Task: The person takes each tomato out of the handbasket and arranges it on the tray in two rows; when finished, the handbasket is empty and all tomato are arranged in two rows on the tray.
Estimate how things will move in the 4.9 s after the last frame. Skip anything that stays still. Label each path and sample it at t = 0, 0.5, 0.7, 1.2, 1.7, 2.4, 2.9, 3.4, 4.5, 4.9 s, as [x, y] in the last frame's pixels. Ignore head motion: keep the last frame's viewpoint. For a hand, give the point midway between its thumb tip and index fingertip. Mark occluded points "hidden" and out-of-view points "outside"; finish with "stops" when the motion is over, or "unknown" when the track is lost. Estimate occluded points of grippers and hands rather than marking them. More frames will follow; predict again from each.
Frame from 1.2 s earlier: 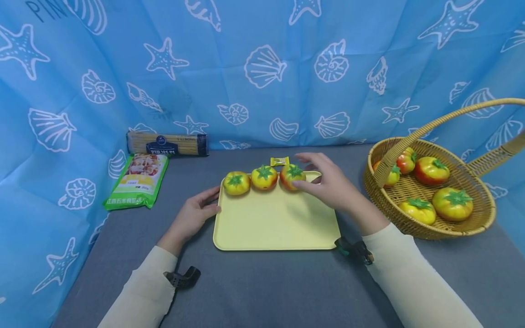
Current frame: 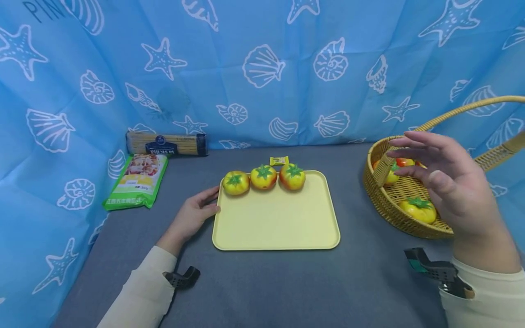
yellow-red tomato: [418, 210] [418, 210] [418, 210] [418, 210] [418, 210] [406, 203] [406, 204] [406, 200] [427, 176] [428, 179]
right hand: [415, 154] [453, 144] [452, 142] [438, 146] [410, 172] [401, 192] [399, 194] [403, 190] [424, 168] [426, 172]

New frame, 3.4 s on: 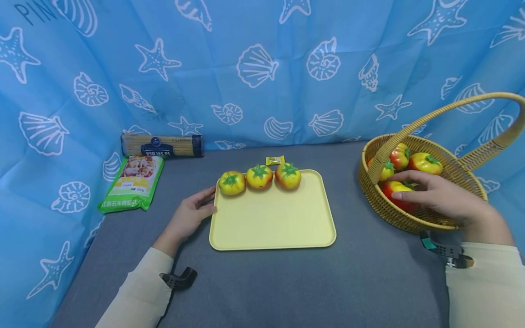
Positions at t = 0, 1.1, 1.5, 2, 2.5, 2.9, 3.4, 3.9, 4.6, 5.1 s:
yellow-red tomato: [399, 196] [419, 171] [419, 174] [386, 178] [343, 181] [322, 184] [315, 182] [311, 178] stops
right hand: [397, 187] [416, 164] [418, 167] [382, 178] [339, 181] [322, 182] [315, 181] [311, 177] [311, 172] [321, 155]

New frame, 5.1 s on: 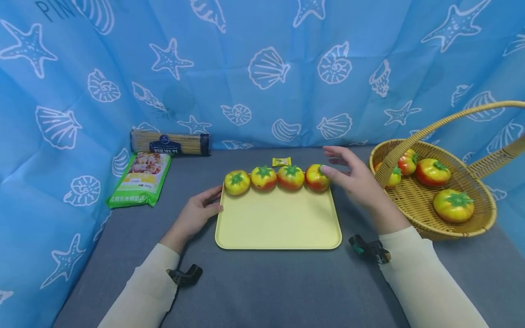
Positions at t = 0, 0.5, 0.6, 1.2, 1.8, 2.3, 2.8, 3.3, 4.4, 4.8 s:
yellow-red tomato: [392, 176] [392, 176] [392, 176] [392, 176] [392, 176] [392, 176] [392, 176] [392, 181] [400, 185] [402, 182]
right hand: [329, 158] [356, 156] [363, 157] [457, 160] [445, 150] [418, 153] [411, 157] [395, 170] [394, 179] [396, 176]

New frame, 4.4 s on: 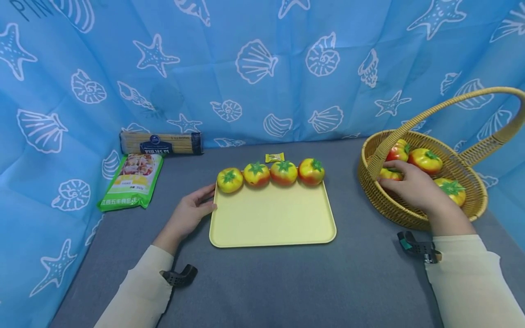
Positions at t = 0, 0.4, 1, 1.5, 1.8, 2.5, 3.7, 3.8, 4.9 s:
yellow-red tomato: [391, 176] [393, 173] [401, 165] [417, 159] [425, 157] [444, 151] [371, 165] [369, 165] [270, 205]
right hand: [386, 171] [388, 168] [396, 158] [413, 149] [423, 146] [445, 141] [372, 163] [369, 164] [270, 206]

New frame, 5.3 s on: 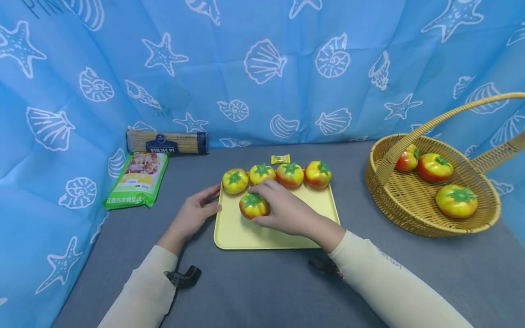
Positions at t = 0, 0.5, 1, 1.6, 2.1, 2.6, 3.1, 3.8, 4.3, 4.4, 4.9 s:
yellow-red tomato: [254, 206] [241, 202] stops
right hand: [255, 206] [243, 203] [239, 202] [241, 200] [247, 195] [273, 182] [320, 178] [377, 165] [443, 155] [463, 152] [501, 130]

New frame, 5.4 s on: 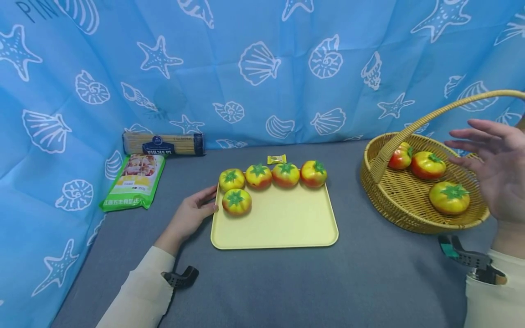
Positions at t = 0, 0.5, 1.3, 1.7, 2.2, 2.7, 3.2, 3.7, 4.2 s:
yellow-red tomato: [450, 198] [450, 198] [433, 202] [421, 202] [416, 198] [421, 182] [430, 168] [439, 161] [445, 156]
right hand: [488, 131] [450, 154] [427, 181] [417, 193] [410, 196] [419, 177] [430, 165] [440, 157] [446, 151]

